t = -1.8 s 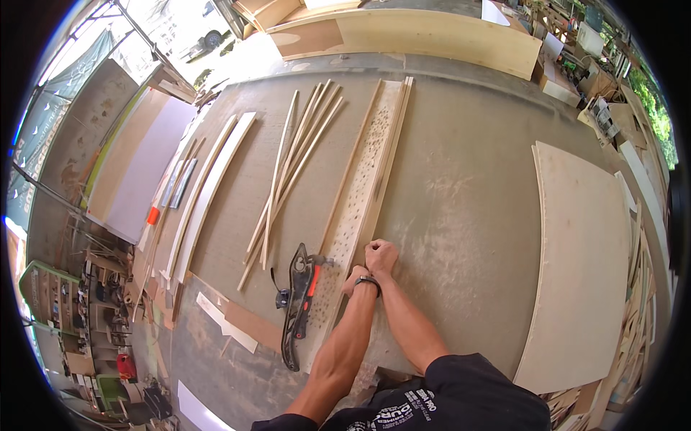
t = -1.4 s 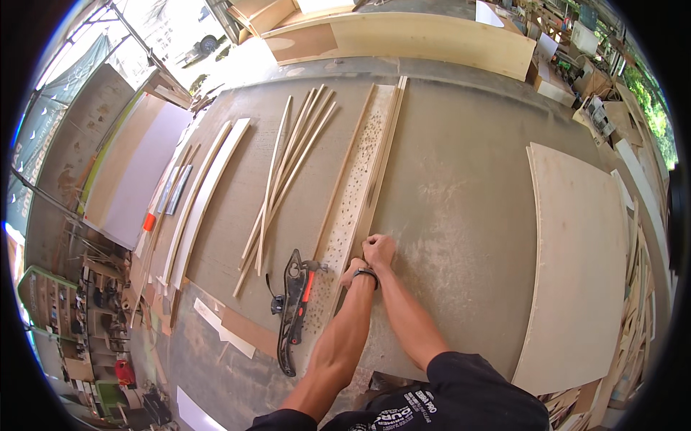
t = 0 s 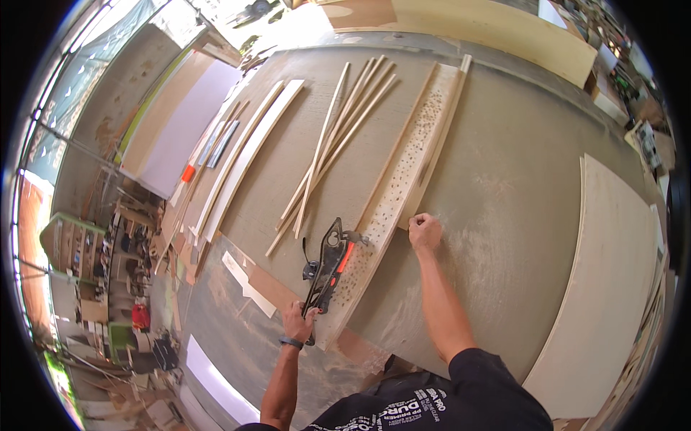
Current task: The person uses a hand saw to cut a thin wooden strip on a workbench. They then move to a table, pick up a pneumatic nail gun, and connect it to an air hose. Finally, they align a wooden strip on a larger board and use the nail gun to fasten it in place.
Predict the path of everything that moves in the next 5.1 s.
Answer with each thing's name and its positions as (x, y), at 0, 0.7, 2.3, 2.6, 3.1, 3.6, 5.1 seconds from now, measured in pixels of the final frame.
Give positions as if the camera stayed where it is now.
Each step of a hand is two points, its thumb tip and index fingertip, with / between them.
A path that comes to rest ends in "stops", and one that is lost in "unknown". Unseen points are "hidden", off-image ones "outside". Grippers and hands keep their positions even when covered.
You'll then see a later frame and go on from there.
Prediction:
black hand saw: (323, 277) (381, 246) (389, 225) (394, 219) (401, 208) (407, 196) (443, 144)
pair of thin pale wooden strips: (436, 145) (453, 152) (464, 138) stops
left hand: (313, 309)/(304, 305) (340, 290)/(359, 254) (361, 260)/(375, 229) (367, 251)/(379, 223) (374, 239)/(386, 210) (381, 223)/(391, 201) (421, 157)/(430, 145)
right hand: (413, 219)/(415, 221) (413, 216)/(414, 217) (420, 221)/(423, 216) (424, 220)/(426, 215) (436, 225)/(440, 221) (451, 230)/(455, 227) (474, 221)/(470, 222)

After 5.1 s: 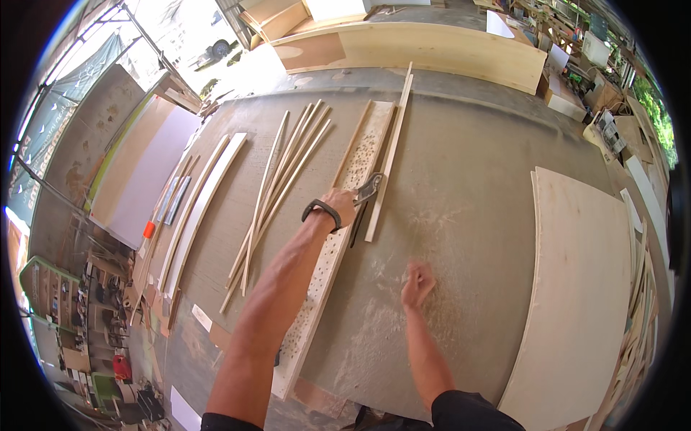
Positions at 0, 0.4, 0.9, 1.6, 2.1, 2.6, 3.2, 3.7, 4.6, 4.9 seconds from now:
black hand saw: (366, 192) (373, 190) (357, 296) (208, 373) (196, 368) (251, 354) (367, 404) (327, 418) (287, 411) (321, 408)
pair of thin pale wooden strips: (392, 154) (397, 155) (404, 165) (294, 300) (225, 283) hidden hidden hidden hidden hidden
stack of plywood sheets: (578, 296) (578, 296) (578, 296) (578, 296) (578, 296) (578, 296) (573, 323) (579, 314) (567, 334) (581, 324)
left hand: (341, 211)/(353, 195) (353, 219)/(362, 197) (335, 357)/(340, 322) (235, 410)/(222, 387) (215, 388)/(217, 380) (259, 375)/(261, 370) (351, 418)/(352, 414) (332, 429)/(332, 425) (299, 422)/(298, 417) (317, 415)/(317, 408)
right hand: (412, 263)/(410, 264) (391, 164)/(394, 157) (411, 180)/(413, 174) (348, 288)/(353, 278) (262, 267)/(270, 256) outside (553, 414)/(553, 403) (551, 409)/(549, 404) (529, 406)/(534, 406) (554, 392)/(554, 391)

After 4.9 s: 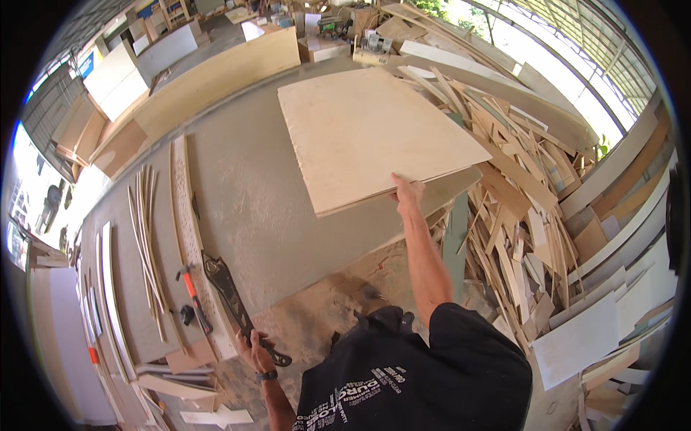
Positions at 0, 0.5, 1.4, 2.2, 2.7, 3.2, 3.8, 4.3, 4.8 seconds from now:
black hand saw: (230, 298) (246, 272) (271, 207) (177, 287) (173, 263) (167, 260) stops
bundle of thin wooden strips: (146, 239) (146, 239) (146, 239) (146, 239) (146, 239) (151, 256) (150, 261) (111, 314) (101, 307)
stack of plywood sheets: (373, 135) (340, 106) (322, 83) stops
pair of thin brown wooden strips: (97, 345) (97, 345) (97, 345) (97, 345) (97, 345) (97, 345) (97, 345) (97, 336) (89, 313)
left hand: (252, 330)/(250, 326) (277, 307)/(273, 306) (307, 239)/(289, 235) (351, 430)/(355, 430) outside outside outside (124, 381)/(117, 378) (107, 353)/(111, 357)
right hand: (393, 173)/(402, 178) (351, 145)/(359, 149) (292, 231)/(290, 240) (175, 295)/(184, 293) (171, 268)/(181, 258) (151, 279)/(161, 258) (147, 274)/(149, 274) (111, 325)/(112, 322) (99, 318)/(106, 316)

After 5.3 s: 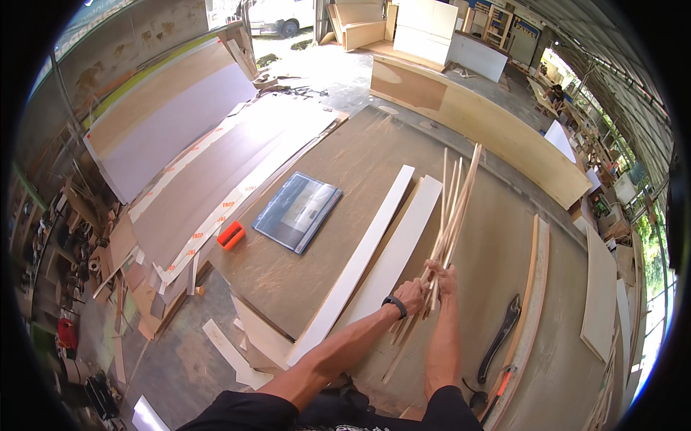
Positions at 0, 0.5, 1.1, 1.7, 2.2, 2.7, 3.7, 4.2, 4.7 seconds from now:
bundle of thin wooden strips: (443, 250) (467, 237) (483, 238) stops
narrow white-faced board: (358, 262) (362, 248) (369, 256) (317, 298) (141, 299) (102, 263) (206, 126) (301, 86) (352, 74)
wide white-faced board: (391, 264) (391, 264) (385, 279) (369, 306) (352, 306) (316, 248) (284, 180) (356, 142) (404, 118)
left hand: (429, 286)/(416, 292) (346, 307)/(332, 288) (332, 329)/(317, 317) (280, 364)/(274, 348) (154, 384)/(146, 369) (118, 338)/(111, 333) (173, 164)/(174, 160) (253, 110)/(253, 107) (306, 88)/(306, 84)
right hand: (429, 261)/(435, 263) (460, 248)/(474, 248) (360, 308)/(381, 310) (366, 315)/(365, 315) (353, 302)/(361, 305) (308, 256)/(323, 255) (269, 178)/(286, 190) (337, 135)/(352, 156) (390, 105)/(398, 127)

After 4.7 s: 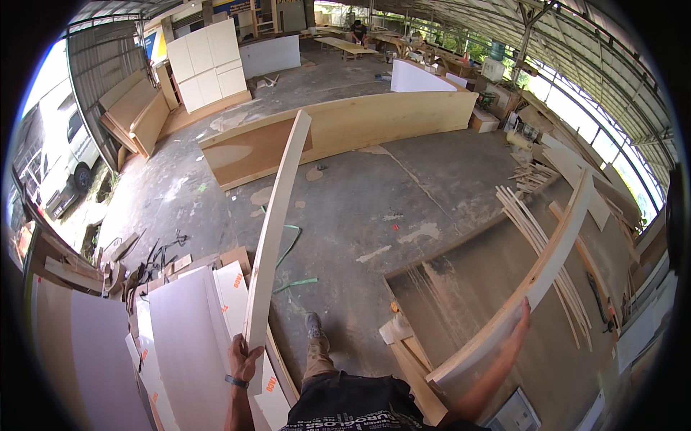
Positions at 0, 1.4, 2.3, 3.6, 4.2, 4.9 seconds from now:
narrow white-faced board: (272, 237) (378, 126) (415, 138) (426, 147) stops
wide white-faced board: (531, 291) (468, 156) (439, 138) (431, 146) stops
left hand: (261, 348)/(249, 340) (357, 126)/(352, 124) (409, 122)/(404, 124) (407, 145)/(405, 147) (399, 119)/(397, 122) (342, 177)/(341, 182)
right hand: (528, 300)/(523, 302) (459, 142)/(458, 152) (440, 127)/(440, 136) (417, 154)/(417, 157) (443, 137)/(443, 138) (376, 121)/(375, 123)

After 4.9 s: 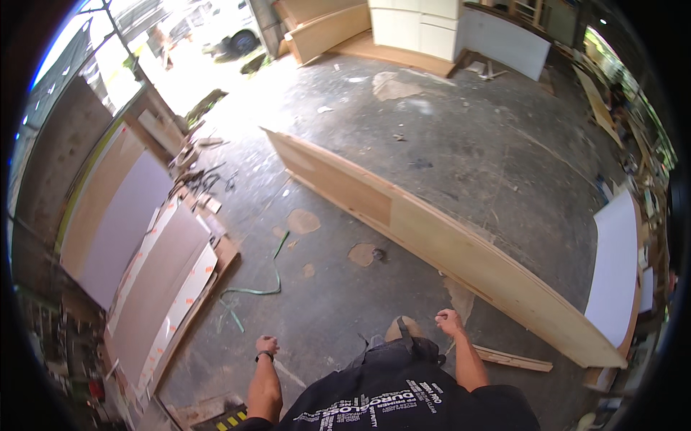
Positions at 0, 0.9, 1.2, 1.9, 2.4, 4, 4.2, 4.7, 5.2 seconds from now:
left hand: (274, 338)/(272, 338) (234, 299)/(236, 303) (191, 237)/(192, 240) (224, 101)/(224, 102) (273, 82)/(276, 81) (419, 62)/(418, 62) (470, 59)/(469, 60) (476, 72)/(475, 73) (525, 90)/(522, 90)
right hand: (437, 318)/(439, 316) (250, 175)/(256, 174) (263, 157)/(264, 160) (250, 102)/(255, 104) (274, 82)/(278, 84) (416, 85)/(416, 85) (432, 89)/(430, 90) (508, 103)/(506, 104) (540, 121)/(538, 121)

